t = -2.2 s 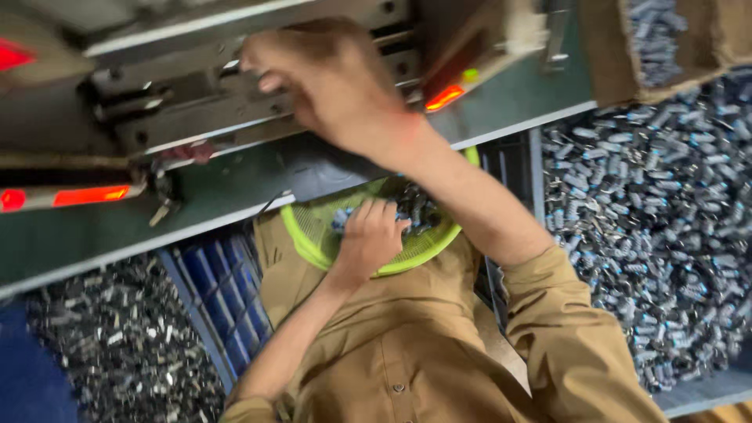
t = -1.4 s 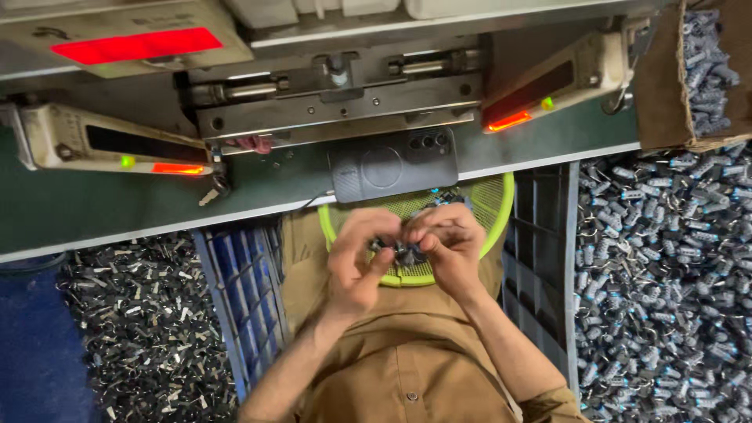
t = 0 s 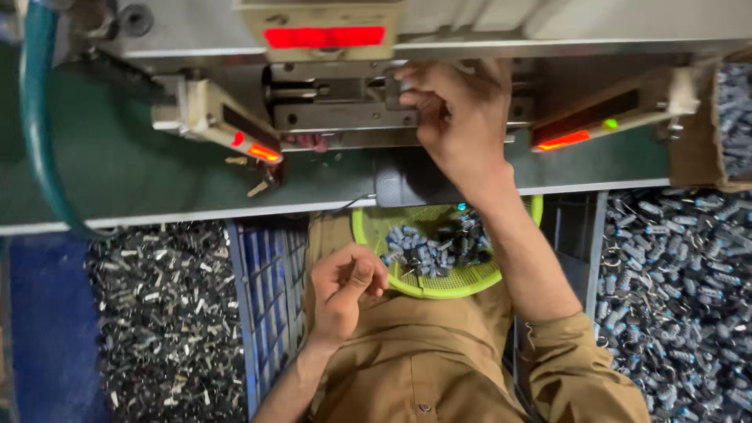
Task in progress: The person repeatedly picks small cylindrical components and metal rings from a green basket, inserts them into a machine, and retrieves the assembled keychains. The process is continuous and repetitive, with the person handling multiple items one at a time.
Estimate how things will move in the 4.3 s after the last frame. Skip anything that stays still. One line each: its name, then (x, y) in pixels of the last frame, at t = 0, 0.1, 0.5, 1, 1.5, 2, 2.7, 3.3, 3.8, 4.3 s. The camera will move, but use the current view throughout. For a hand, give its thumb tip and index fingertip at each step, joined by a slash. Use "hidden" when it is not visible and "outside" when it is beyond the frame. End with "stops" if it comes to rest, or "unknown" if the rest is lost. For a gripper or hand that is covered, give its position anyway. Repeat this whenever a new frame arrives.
gray and blue cylindrical component: (387, 258) (393, 259) (415, 259) (435, 244) (416, 84) (402, 87) (384, 90) hidden hidden hidden
gray and blue cylindrical component: hidden hidden hidden hidden hidden hidden (450, 256) (435, 252) (422, 87) (408, 85)
left hand: (363, 264)/(377, 276) (365, 264)/(377, 273) (407, 268)/(400, 253) (359, 348)/(362, 338) (409, 276)/(405, 272) (457, 238)/(464, 223) (426, 266)/(432, 246) (413, 278)/(426, 263) (395, 271)/(398, 265) (373, 270)/(386, 273)
right hand: (432, 94)/(412, 79) (445, 141)/(426, 130) (429, 269)/(425, 262) (429, 247)/(450, 233) (429, 78)/(431, 76) (436, 137)/(425, 120) (459, 252)/(459, 246) (436, 258)/(448, 246) (438, 104)/(446, 95) (428, 165)/(422, 153)

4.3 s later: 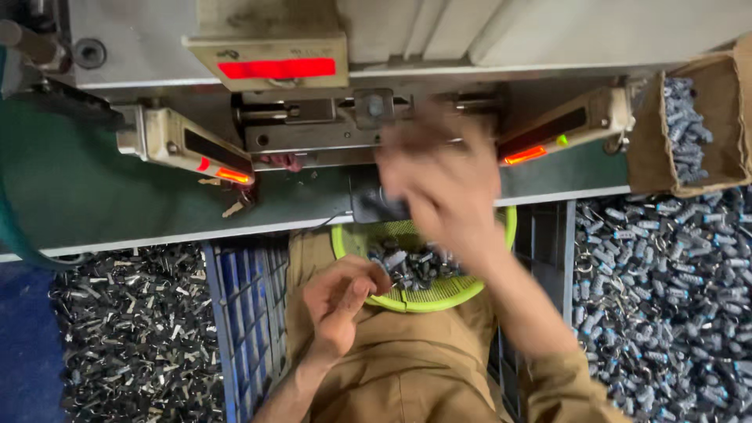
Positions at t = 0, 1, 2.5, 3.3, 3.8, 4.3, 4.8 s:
gray and blue cylindrical component: (394, 260) (425, 257) (374, 106) (375, 108) hidden hidden hidden
gray and blue cylindrical component: hidden hidden (389, 278) (403, 266) (422, 223) (372, 106) (374, 112)
gray and blue cylindrical component: hidden hidden hidden hidden hidden (377, 300) (399, 291)
left hand: (352, 287)/(365, 290) (266, 374)/(254, 356) (384, 284)/(381, 270) (383, 281)/(387, 275) (364, 293)/(367, 290) (340, 313)/(357, 327) (378, 297)/(374, 280)
right hand: (400, 181)/(393, 170) (423, 261)/(432, 247) (392, 109)/(379, 99) (412, 272)/(422, 260) (421, 229)/(447, 212) (379, 107)/(380, 99) (396, 289)/(394, 280)

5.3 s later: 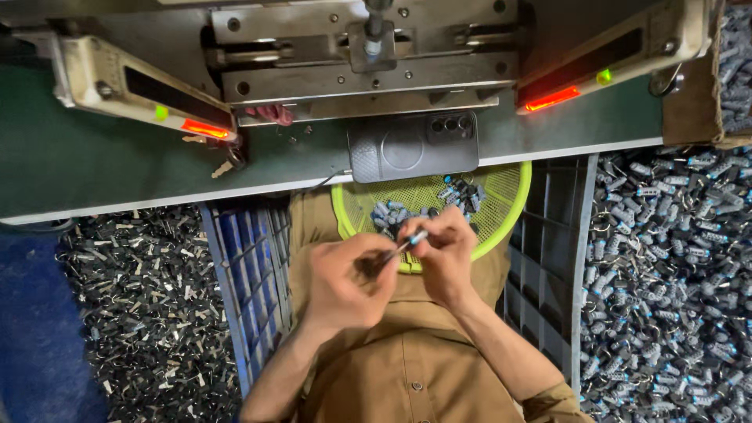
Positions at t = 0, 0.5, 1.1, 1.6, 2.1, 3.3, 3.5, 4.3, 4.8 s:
gray and blue cylindrical component: (416, 237) (401, 167) (373, 33) (370, 43) (370, 43) hidden hidden hidden hidden
gray and blue cylindrical component: hidden hidden (452, 232) (441, 229) (425, 226) (372, 40) (372, 40) hidden hidden
gray and blue cylindrical component: hidden hidden hidden hidden hidden (382, 235) (383, 233) (399, 244) (413, 216)
left hand: (389, 261)/(383, 250) (422, 257)/(415, 254) (445, 235)/(445, 224) (387, 231)/(389, 214) (408, 241)/(417, 230) (358, 259)/(361, 263) (372, 254)/(371, 255) (382, 254)/(386, 244) (261, 363)/(269, 355)
right hand: (415, 237)/(430, 225) (394, 60)/(387, 32) (362, 51)/(372, 31) (401, 203)/(391, 169) (428, 231)/(441, 220) (412, 109)/(397, 107) (382, 239)/(380, 222) (403, 251)/(415, 236) (406, 227)/(420, 215)

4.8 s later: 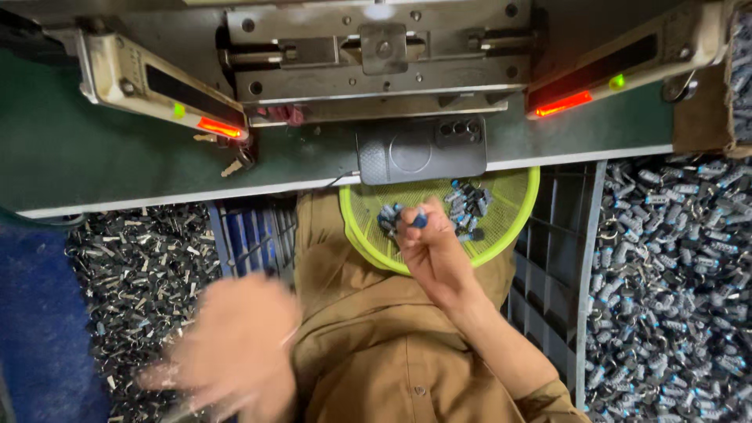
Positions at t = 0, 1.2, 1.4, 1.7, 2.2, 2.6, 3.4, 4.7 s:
gray and blue cylindrical component: (419, 219) (368, 48) (368, 48) (368, 48) hidden hidden hidden hidden
gray and blue cylindrical component: hidden hidden hidden (427, 228) (430, 233) (442, 188) (383, 26) (389, 49)
gray and blue cylindrical component: hidden hidden hidden hidden hidden hidden (407, 235) (392, 236)
black-headed metal key: hidden hidden hidden (397, 233) (416, 247) (373, 244) hidden hidden
left hand: (266, 360)/(274, 353) (436, 207)/(434, 200) (411, 227)/(412, 228) (420, 239)/(416, 227) (408, 259)/(420, 246) (379, 248)/(385, 241) (380, 244)/(388, 259) (385, 247)/(376, 229)
right hand: (412, 229)/(426, 218) (437, 194)/(442, 184) (431, 243)/(437, 220) (434, 233)/(442, 217) (433, 238)/(443, 226) (432, 196)/(460, 177) (392, 36)/(398, 19) (396, 245)/(394, 232)

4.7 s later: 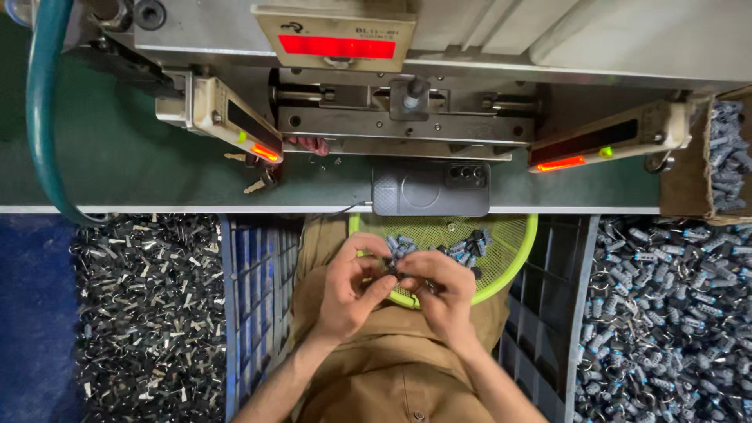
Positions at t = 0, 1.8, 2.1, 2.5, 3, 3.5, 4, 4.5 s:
gray and blue cylindrical component: (396, 268) (419, 94) (404, 102) (404, 102) (404, 102) hidden hidden hidden
gray and blue cylindrical component: hidden hidden hidden hidden hidden (415, 281) (429, 269) hidden
left hand: (389, 278)/(382, 260) outside (431, 282)/(423, 281) (412, 280)/(417, 276) (397, 276)/(385, 268) (406, 288)/(400, 277) (291, 368)/(305, 342) (428, 288)/(419, 285)
right hand: (399, 277)/(398, 264) (436, 101)/(428, 101) (444, 162)/(429, 147) (463, 261)/(465, 258) (406, 295)/(408, 267) (423, 284)/(428, 274) (436, 264)/(440, 260) unknown

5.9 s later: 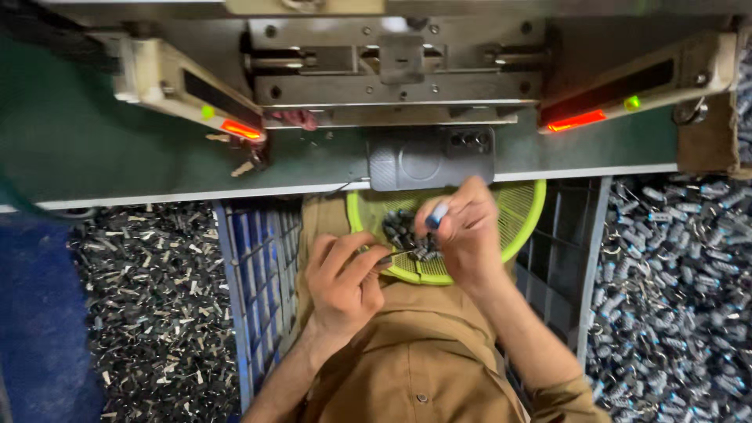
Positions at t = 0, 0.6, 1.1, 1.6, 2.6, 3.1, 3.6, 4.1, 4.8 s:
gray and blue cylindrical component: (437, 215) (398, 275) (498, 234) hidden hidden hidden hidden hidden hidden
gray and blue cylindrical component: hidden (376, 231) (396, 244) (413, 257) (401, 242) (436, 197) (388, 56) (394, 59) (394, 59)
black-headed metal key: (390, 256) (376, 268) hidden hidden hidden hidden hidden hidden hidden
left hand: (377, 263)/(383, 252) (388, 274)/(407, 254) (417, 252)/(429, 237) (395, 269)/(395, 261) (375, 260)/(384, 246) (242, 357)/(265, 333) (427, 245)/(427, 238) (416, 247)/(421, 236) (416, 259)/(414, 245)
right hand: (443, 222)/(455, 204) (401, 271)/(412, 258) (503, 239)/(501, 232) (622, 178)/(668, 166) (402, 252)/(406, 234) (428, 198)/(456, 172) (408, 60)/(399, 51) (447, 224)/(439, 219) (431, 254)/(442, 245)

